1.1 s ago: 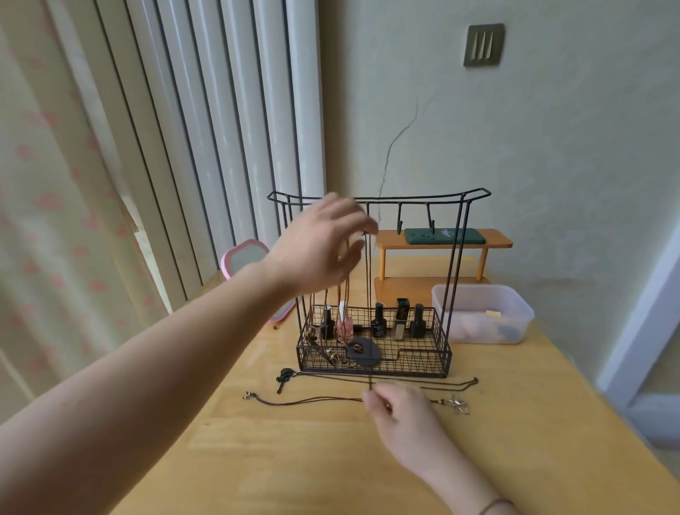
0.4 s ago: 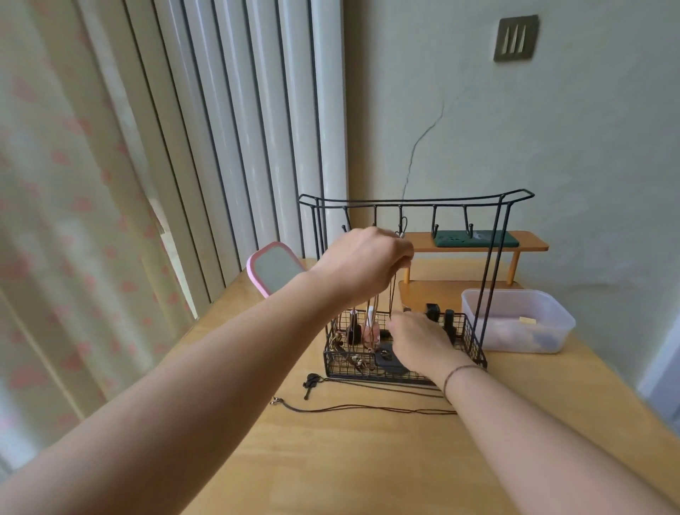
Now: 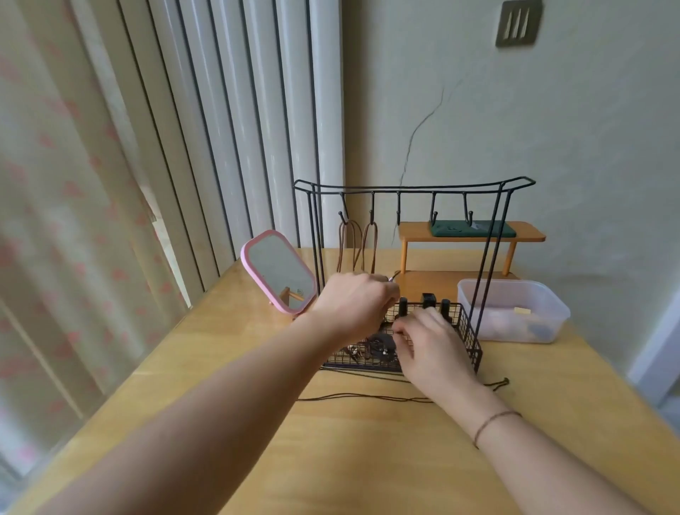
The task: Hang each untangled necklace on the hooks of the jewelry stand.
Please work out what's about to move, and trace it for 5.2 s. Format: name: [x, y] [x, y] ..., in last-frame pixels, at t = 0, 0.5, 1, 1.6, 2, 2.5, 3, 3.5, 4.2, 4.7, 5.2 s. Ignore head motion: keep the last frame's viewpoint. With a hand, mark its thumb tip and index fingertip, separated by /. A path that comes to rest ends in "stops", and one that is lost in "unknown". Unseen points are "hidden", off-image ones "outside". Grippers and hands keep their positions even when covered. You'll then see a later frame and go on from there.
thin black cord necklace: [394, 278] [396, 325] [384, 231] [398, 250] [389, 272] stops
cord necklace with silver pendant: [372, 397] [372, 397] [372, 397] [372, 397] [372, 397] [383, 421] [429, 429] [473, 409] [472, 280] [466, 295] [414, 272]
left hand: [393, 291]/[394, 293] [394, 331]/[398, 331] [387, 252]/[399, 249] [402, 297]/[416, 290] [381, 336]/[395, 338] [396, 410]/[399, 389] [392, 361]/[393, 365] [455, 380]/[437, 389] [439, 161]/[429, 182] [447, 206]/[429, 190] [437, 203]/[431, 201]
right hand: [392, 337]/[390, 328] [408, 321]/[412, 290] [387, 209]/[393, 216] [417, 192]/[409, 194] [425, 359]/[420, 360] [409, 399]/[413, 413] [474, 384]/[486, 413] [452, 363]/[448, 387] [481, 374]/[494, 403] [462, 399]/[477, 430] [410, 317]/[411, 329]

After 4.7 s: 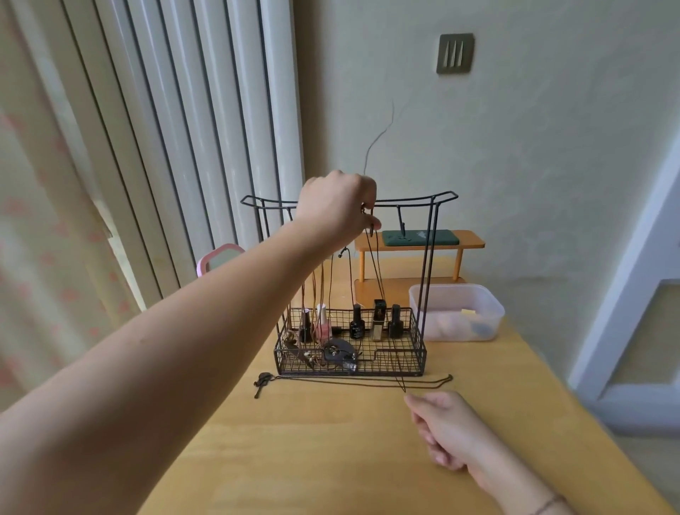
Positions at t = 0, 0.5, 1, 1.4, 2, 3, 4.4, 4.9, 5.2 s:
cord necklace with silver pendant: [386, 297] [354, 280] [364, 287] stops
cord necklace with dark key pendant: [356, 382] [356, 382] [356, 382] [365, 387] [356, 383] [349, 333] [399, 355] [398, 316] [406, 302]
left hand: [384, 218]/[369, 203] [375, 215]/[371, 213] [365, 254]/[375, 214] [341, 401]/[358, 380] [333, 364]/[347, 369] [393, 222]/[398, 240] [393, 234]/[405, 225] [405, 230]/[410, 229] [404, 228]/[410, 227]
right hand: [406, 395]/[417, 423] [362, 323]/[363, 334] [374, 373]/[366, 374] [399, 387]/[384, 385] [368, 398]/[368, 388] [411, 231]/[426, 246] [357, 455]/[357, 473] [361, 395]/[376, 402] [396, 355]/[391, 384]

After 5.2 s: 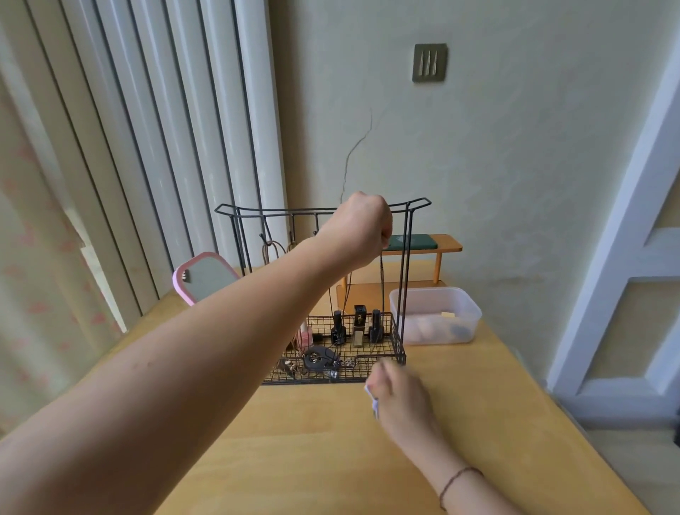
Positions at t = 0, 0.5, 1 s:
cord necklace with dark key pendant: [382, 308] [372, 289] [378, 301]
left hand: [380, 235]/[386, 233] [372, 228]/[386, 232] [367, 245]/[376, 219]
right hand: [375, 361]/[371, 390] [366, 343]/[365, 344] [376, 261]/[388, 250]

